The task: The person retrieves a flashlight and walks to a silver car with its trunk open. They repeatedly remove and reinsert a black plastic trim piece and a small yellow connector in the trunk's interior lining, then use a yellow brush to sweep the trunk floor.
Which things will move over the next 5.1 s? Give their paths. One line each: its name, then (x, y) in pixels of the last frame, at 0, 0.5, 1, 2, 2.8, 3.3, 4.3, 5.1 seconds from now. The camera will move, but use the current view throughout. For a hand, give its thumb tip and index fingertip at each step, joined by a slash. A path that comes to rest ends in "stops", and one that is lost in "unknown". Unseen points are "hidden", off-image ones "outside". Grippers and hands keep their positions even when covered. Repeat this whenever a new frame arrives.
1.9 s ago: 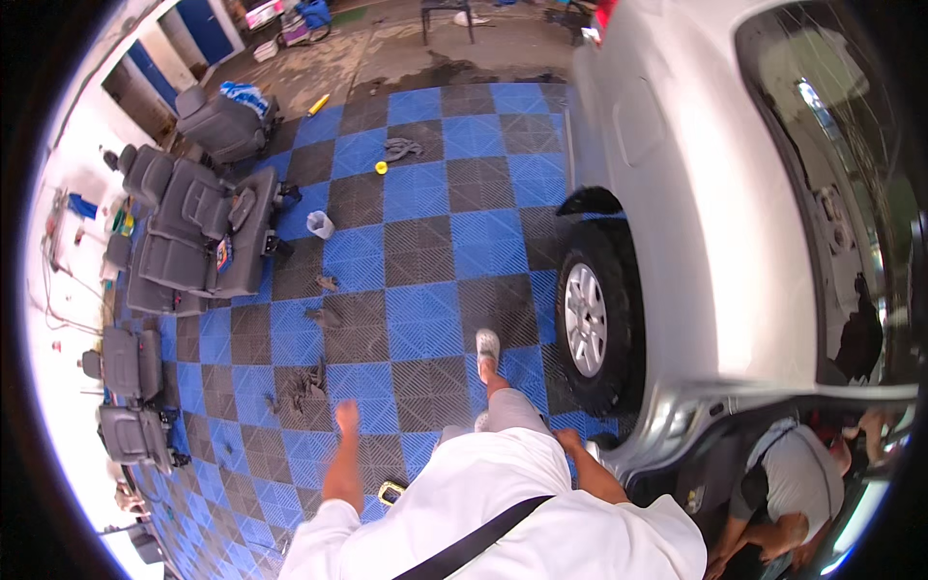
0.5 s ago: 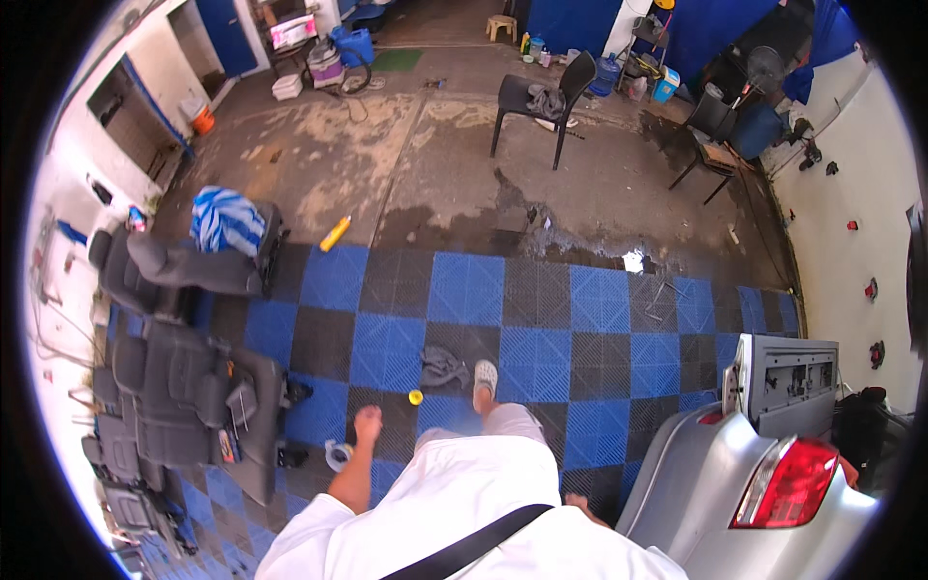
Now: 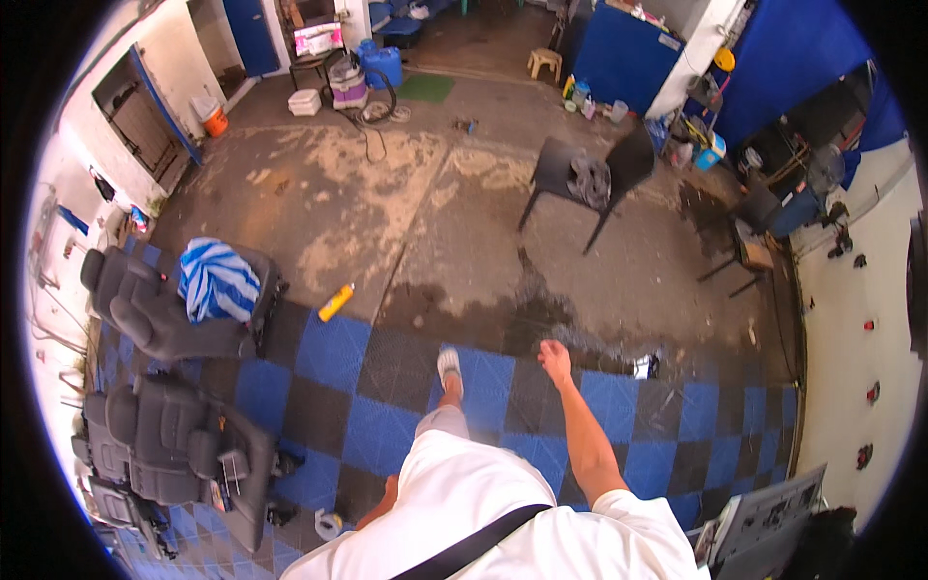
left hand: (408, 479)/(403, 483) (385, 231)/(382, 234) (414, 214)/(413, 225) (447, 78)/(446, 81) outside outside outside outside
right hand: (543, 345)/(541, 348) (555, 367)/(551, 373) (515, 136)/(518, 142) (534, 103)/(533, 108) (532, 59)/(532, 63) (538, 26)/(539, 28) (555, 20)/(555, 21) outside/(562, 2)

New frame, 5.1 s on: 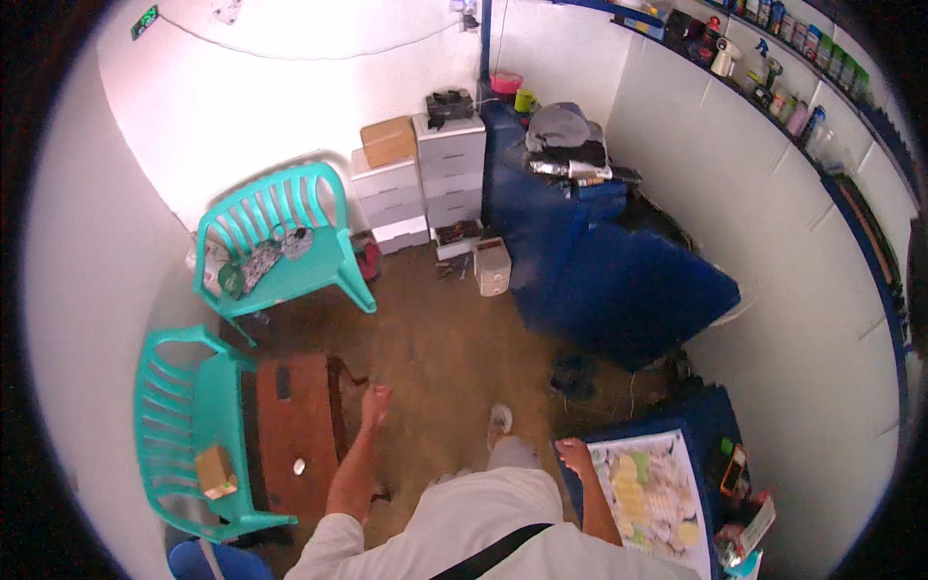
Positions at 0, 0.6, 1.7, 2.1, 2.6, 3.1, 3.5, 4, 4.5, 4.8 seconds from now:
red and black flashlight: hidden hidden (519, 63) (580, 485) outside outside outside outside hidden hidden
left hand: (374, 384)/(384, 385) (502, 165)/(496, 158) (533, 81)/(533, 72) (555, 475)/(584, 463) outside outside outside outside unknown
right hand: (555, 443)/(558, 445) (580, 329)/(581, 332) (447, 430)/(439, 434) (537, 495)/(548, 492) outside outside outside outside unknown

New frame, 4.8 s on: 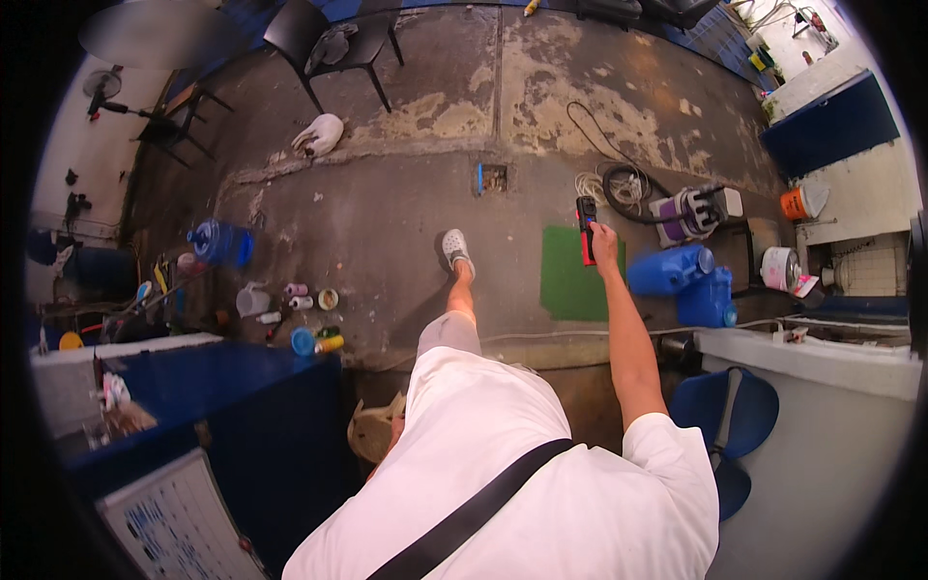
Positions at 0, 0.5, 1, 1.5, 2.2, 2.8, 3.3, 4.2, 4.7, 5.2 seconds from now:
red and black flashlight: (587, 231) (565, 96) (544, 18) outside outside outside outside outside outside outside
left hand: (410, 405)/(408, 410) (389, 122)/(385, 129) (410, 97)/(407, 106) (407, 4)/(405, 8) outside outside outside outside outside outside
right hand: (593, 224)/(590, 238) (569, 256)/(565, 270) (550, 26)/(544, 31) outside outside outside outside outside outside outside

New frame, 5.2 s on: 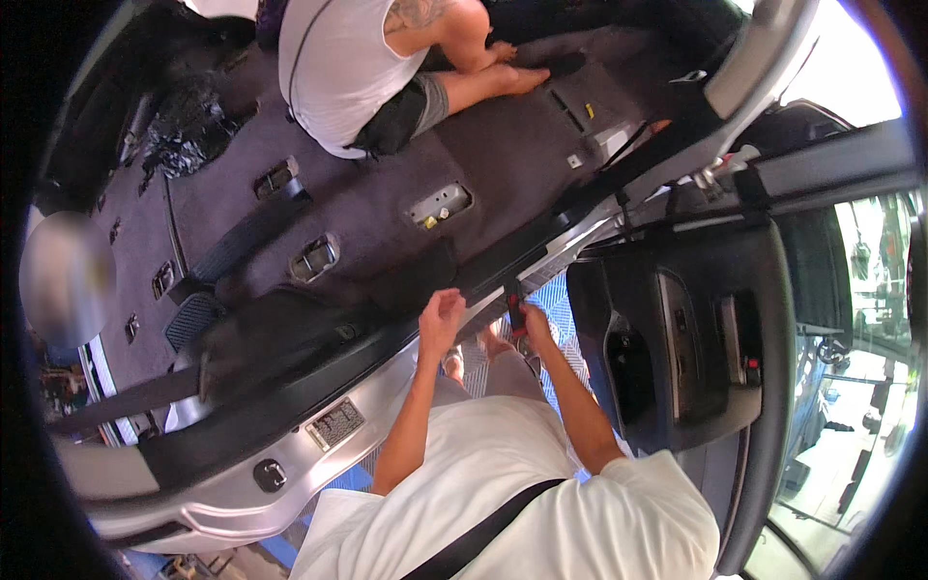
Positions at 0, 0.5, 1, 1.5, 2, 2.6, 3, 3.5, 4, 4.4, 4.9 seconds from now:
red and black flashlight: (516, 316) (492, 155) (485, 135) stops
black plastic trim piece: (490, 265) (490, 265) (490, 265) (490, 265) (490, 265) (510, 260) (498, 266) (502, 259) (487, 278) (481, 277) (465, 281)
left hand: (461, 302)/(455, 294) (459, 310)/(449, 301) (503, 293)/(488, 258) (500, 290)/(484, 259) (500, 284)/(487, 259) (505, 280)/(491, 257) (526, 261)/(509, 247) (538, 256)/(528, 233) (478, 290)/(468, 268) (454, 284)/(427, 248) (408, 298)/(378, 288)
right hand: (523, 301)/(514, 303) (481, 166)/(492, 164) (548, 242)/(574, 237) (546, 235)/(569, 240) (555, 228)/(570, 243) (549, 227)/(566, 248) (545, 226)/(563, 247) (561, 226)/(572, 241) (517, 274)/(526, 277) (469, 295)/(471, 300) (428, 264)/(445, 244)

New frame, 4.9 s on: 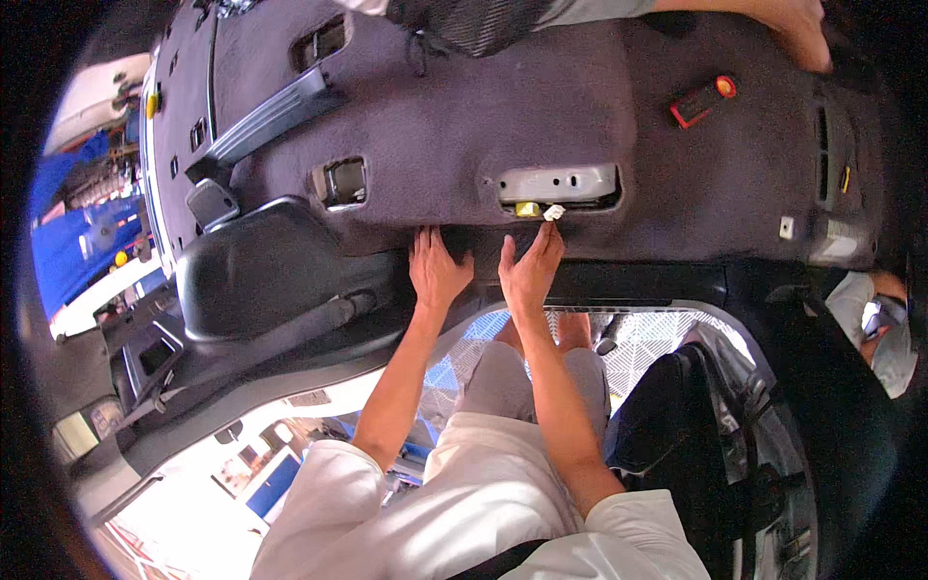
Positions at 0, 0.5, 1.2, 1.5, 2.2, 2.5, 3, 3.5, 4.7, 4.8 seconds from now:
black plastic trim piece: (548, 278) (546, 280) (545, 274) (551, 270) (544, 274) (553, 268) (540, 270) (516, 299) (497, 321) (496, 320)
left hand: (466, 257)/(434, 226) (481, 259)/(444, 221) (495, 262)/(463, 222) (510, 239)/(485, 223) (500, 242)/(479, 222) (502, 236)/(485, 222) (488, 237)/(472, 233) (476, 307)/(476, 291) (467, 333)/(467, 328) (467, 331)/(467, 327)
right hand: (510, 236)/(550, 219) (518, 226)/(553, 219) (530, 227)/(565, 224) (549, 220)/(574, 227) (534, 227)/(569, 229) (559, 229)/(575, 235) (553, 226)/(558, 242) (549, 316)/(561, 301) (569, 342)/(569, 331) (569, 341)/(569, 330)

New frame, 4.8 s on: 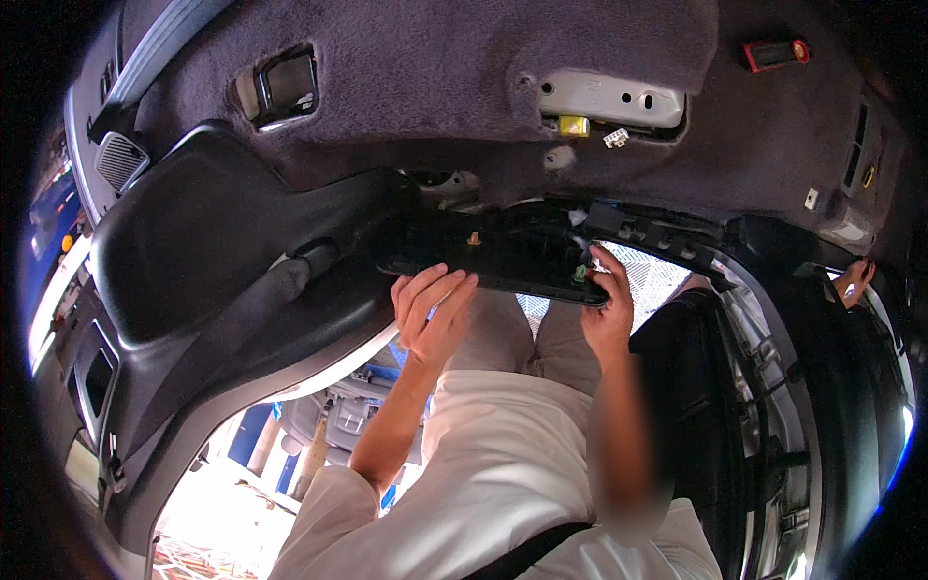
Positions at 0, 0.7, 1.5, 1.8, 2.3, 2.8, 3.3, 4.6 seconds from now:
black plastic trim piece: (496, 261) (498, 253) (518, 278) (511, 295) (518, 304) (517, 326) (528, 324) (524, 214)
left hand: (467, 283)/(470, 281) (469, 274)/(472, 270) (483, 311)/(438, 282) (493, 326)/(454, 304) (498, 339)/(466, 315) (487, 369)/(475, 342) (491, 367)/(489, 340) (461, 110)/(481, 121)
right hand: (583, 286)/(587, 275) (582, 280)/(591, 274) (662, 265)/(646, 234) (467, 192)/(476, 190) (431, 157)/(431, 162) (410, 163)/(401, 142) (520, 157)/(524, 172) (511, 122)/(495, 87)

